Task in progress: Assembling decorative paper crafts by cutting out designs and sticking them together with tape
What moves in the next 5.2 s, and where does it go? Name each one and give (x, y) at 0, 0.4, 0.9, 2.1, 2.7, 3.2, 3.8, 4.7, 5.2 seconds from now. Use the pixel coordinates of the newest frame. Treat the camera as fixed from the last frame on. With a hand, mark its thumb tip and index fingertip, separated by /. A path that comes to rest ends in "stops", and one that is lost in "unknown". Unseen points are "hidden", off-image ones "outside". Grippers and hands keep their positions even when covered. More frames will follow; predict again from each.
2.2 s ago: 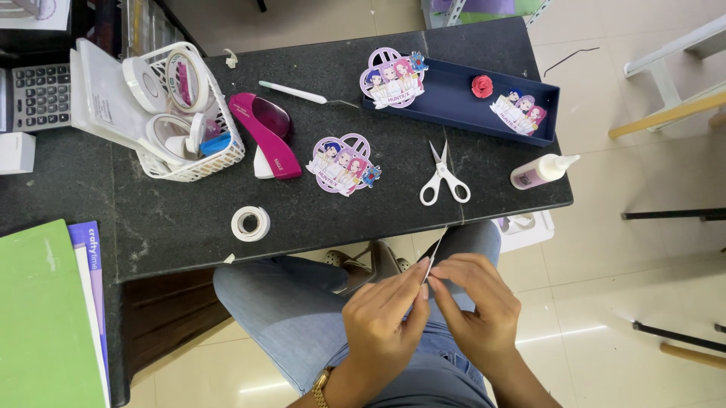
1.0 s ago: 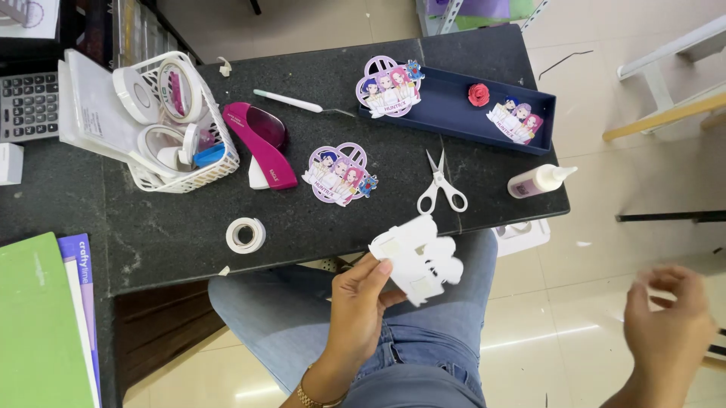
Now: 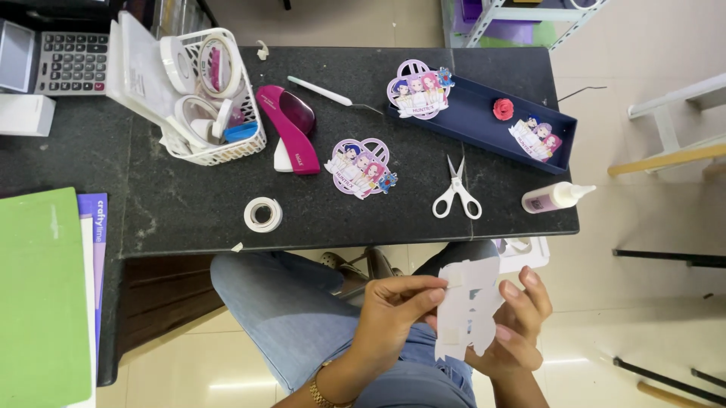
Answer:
large HUNTR/X character cutout: (468, 307) (502, 293) (513, 260) (381, 217) (372, 212) stops
purple character topper base: (361, 168) (361, 168) (376, 190) (367, 190) (362, 188) (364, 189) (367, 192) (375, 198) (378, 202)
left hand: (444, 295)/(448, 283) (426, 289)/(450, 275) (390, 240)/(374, 207) (354, 223)/(349, 201) (343, 206)/(344, 206) (341, 205)/(345, 205) (340, 210)/(346, 204) (362, 222)/(347, 202) (362, 225)/(347, 202)
right hand: (434, 319)/(499, 329) (458, 313)/(535, 294) (515, 285)/(513, 240) (376, 232)/(368, 200) (373, 230)/(366, 198) (373, 230)/(366, 197) (373, 231)/(367, 198) (375, 232)/(367, 198) (406, 211)/(410, 174)

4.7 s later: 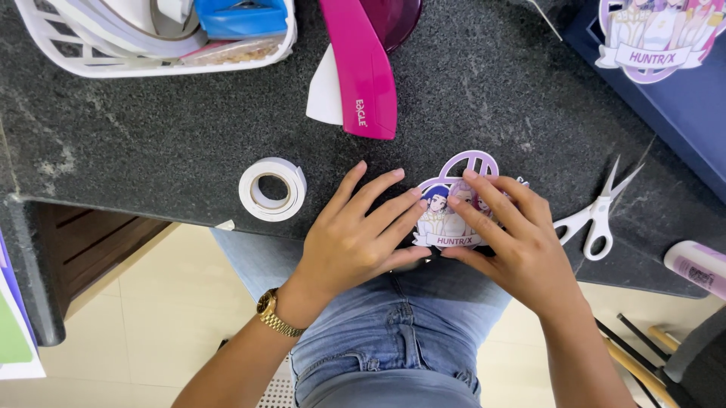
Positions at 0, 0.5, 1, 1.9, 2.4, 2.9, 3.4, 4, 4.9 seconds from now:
left hand: (435, 246)/(422, 205) (433, 248)/(422, 205) (437, 249)/(427, 204) (439, 245)/(423, 206) (432, 260)/(440, 224) (424, 268)/(436, 233) (413, 276)/(416, 220) (298, 239)/(279, 197) (292, 306)/(273, 282)
right hand: (445, 250)/(454, 200) (512, 248)/(558, 205) (497, 268)/(519, 240) (493, 267)/(514, 251) (447, 266)/(485, 219) (447, 264)/(488, 224) (447, 269)/(485, 235) outside (725, 185)/outside

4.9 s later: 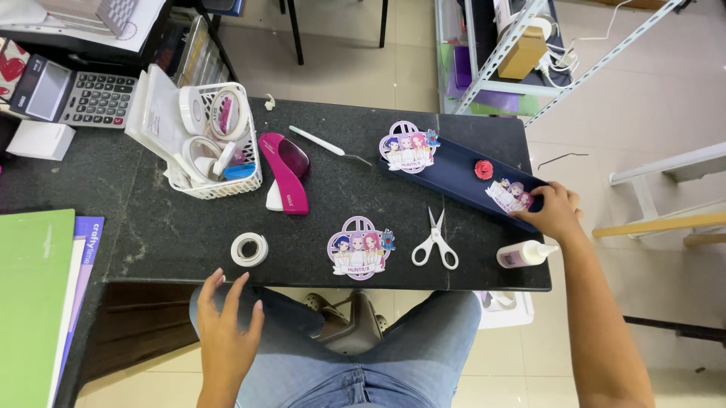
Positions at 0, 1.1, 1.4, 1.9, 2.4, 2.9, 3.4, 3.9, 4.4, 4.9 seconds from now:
small character cutout: (509, 197) (351, 269) (288, 241) (286, 251) stops
white foam tape roll: (250, 249) (259, 245) (237, 253) (281, 301) (342, 329) (343, 314) (334, 299) (338, 299) (360, 314) (365, 353)
white scissors: (436, 239) (436, 239) (436, 239) (436, 239) (436, 239) (436, 239) (440, 240) (443, 263) (428, 344) (415, 374)
left hand: (257, 304)/(246, 276) (261, 267)/(262, 227) (251, 269)/(239, 234) (292, 324)/(289, 283) (345, 356)/(342, 301) (357, 337)/(351, 291) (344, 319)/(339, 279) (349, 324)/(338, 274) (361, 347)/(372, 289) (358, 391)/(399, 330)
right hand: (509, 215)/(529, 194) (366, 268)/(364, 257) (283, 263)/(276, 254) (294, 292)/(289, 276) (353, 295)/(358, 294) (429, 268)/(447, 251) (434, 257)/(454, 255) (446, 282)/(457, 274) (428, 365)/(408, 357) outside/(404, 393)

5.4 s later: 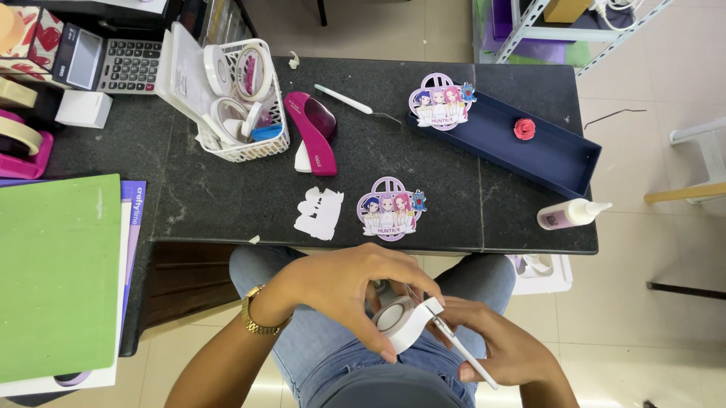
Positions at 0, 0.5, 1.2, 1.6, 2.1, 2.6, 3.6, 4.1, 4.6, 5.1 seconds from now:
white foam tape roll: (403, 323) (401, 324) (328, 334) (333, 274) (353, 297) hidden hidden hidden hidden (338, 285)
white scissors: (455, 342) (451, 342) (454, 315) (478, 200) stops
small white tape piece: hidden hidden (384, 265) (313, 219) (356, 245) (357, 238) (357, 228) (354, 229) hidden hidden
left hand: (391, 361)/(441, 305) (388, 362)/(441, 307) (304, 352)/(389, 256) (337, 300)/(308, 218) (360, 319)/(355, 237) (321, 291)/(327, 238) (331, 278)/(341, 241) (330, 279)/(341, 241) (330, 277)/(343, 243) (336, 307)/(341, 248)
right hand: (460, 374)/(416, 333) (456, 376)/(442, 351) (442, 361)/(454, 307) (469, 227)/(505, 210) (362, 244)/(363, 243) (378, 240)/(376, 210) (359, 230)/(363, 229) (356, 231)/(360, 229) (355, 233)/(363, 207) (351, 224)/(369, 199)

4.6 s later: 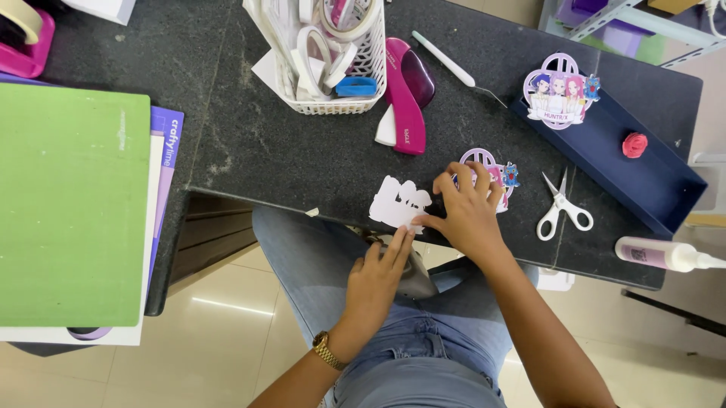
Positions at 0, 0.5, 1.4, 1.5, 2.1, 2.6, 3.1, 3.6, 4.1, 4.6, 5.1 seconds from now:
white foam tape roll: hidden (396, 276) (405, 202) (414, 214) (459, 297) (478, 322) (488, 360) (490, 372) (471, 393) (401, 319) (464, 300)
white scissors: (561, 206) (561, 206) (562, 208) (562, 206) (569, 233) (569, 348) (566, 387) (555, 385) outside (561, 240) (564, 213)
left hand: (382, 263)/(410, 233) (390, 299)/(411, 240) (425, 226)/(407, 186) (435, 241)/(420, 197) (488, 327)/(489, 282) (502, 353)/(509, 302) outside/(533, 347) outside/(541, 358) outside/(524, 391) (409, 337)/(432, 285) (489, 335)/(497, 280)
right hand: (421, 221)/(439, 196) (423, 214)/(447, 188) (544, 232)/(568, 219) (545, 228)/(573, 215) (571, 257)/(586, 230) (571, 382)/(533, 322) outside/(528, 359) outside/(517, 366) outside/(519, 387) (558, 263)/(573, 234) (500, 298)/(496, 288)

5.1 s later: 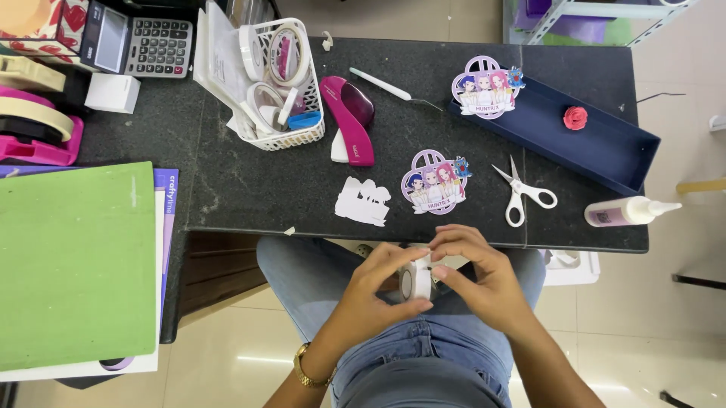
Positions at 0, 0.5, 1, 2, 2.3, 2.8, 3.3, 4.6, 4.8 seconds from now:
white foam tape roll: (415, 281) (373, 277) (283, 200) (274, 201) stops
white scissors: (520, 192) (520, 192) (520, 192) (520, 192) (520, 192) (520, 192) (520, 192) (512, 198) (508, 207)
small white tape piece: hidden (420, 272) (465, 228) (348, 203) (349, 203) hidden hidden hidden hidden
left hand: (430, 304)/(427, 252) (390, 298)/(377, 228) (289, 204)/(280, 180) (375, 246)/(359, 219) (374, 245)/(358, 219) (374, 246)/(359, 218) (379, 247)/(360, 218) (419, 241)/(412, 205) (346, 227)/(328, 202)
right hand: (435, 269)/(430, 261) (425, 269)/(423, 267) (470, 232)/(468, 230) (352, 205)/(349, 202) (352, 207)/(351, 205) (351, 206)/(363, 200) (350, 202)/(362, 199) (509, 212)/(525, 195) (502, 218)/(519, 208)

